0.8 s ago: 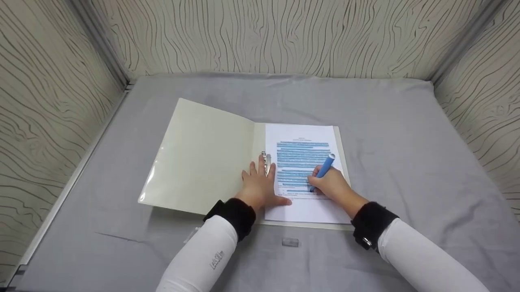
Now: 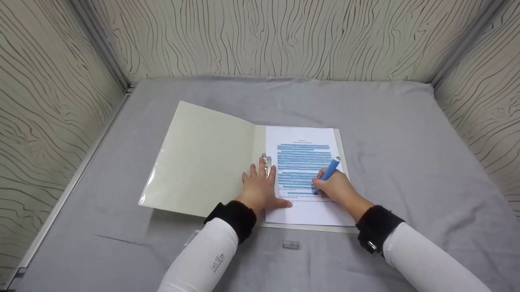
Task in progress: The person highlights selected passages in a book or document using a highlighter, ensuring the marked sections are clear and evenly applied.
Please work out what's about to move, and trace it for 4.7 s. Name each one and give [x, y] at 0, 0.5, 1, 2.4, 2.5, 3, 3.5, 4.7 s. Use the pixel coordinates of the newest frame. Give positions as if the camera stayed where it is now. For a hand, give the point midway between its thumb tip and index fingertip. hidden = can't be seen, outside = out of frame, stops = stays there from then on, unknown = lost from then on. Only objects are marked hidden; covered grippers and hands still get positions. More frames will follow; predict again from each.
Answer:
blue highlighter: [327, 174] [330, 173] [334, 174] [340, 174] [340, 174] [341, 174] [342, 174] [354, 169]
right hand: [322, 189] [325, 190] [329, 189] [334, 189] [334, 189] [334, 189] [334, 189] [338, 175]

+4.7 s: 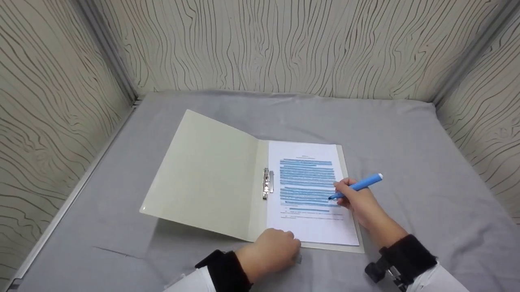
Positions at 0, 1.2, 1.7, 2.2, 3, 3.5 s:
blue highlighter: [357, 186] [353, 214] [353, 217] [352, 211] [366, 184] [364, 180]
clear highlighter cap: [297, 258] [323, 219] [328, 220] [327, 216] [370, 206] hidden
left hand: [297, 262] [326, 230] [330, 230] [330, 228] [223, 180] [163, 184]
right hand: [341, 191] [338, 214] [340, 217] [338, 211] [370, 188] [344, 199]

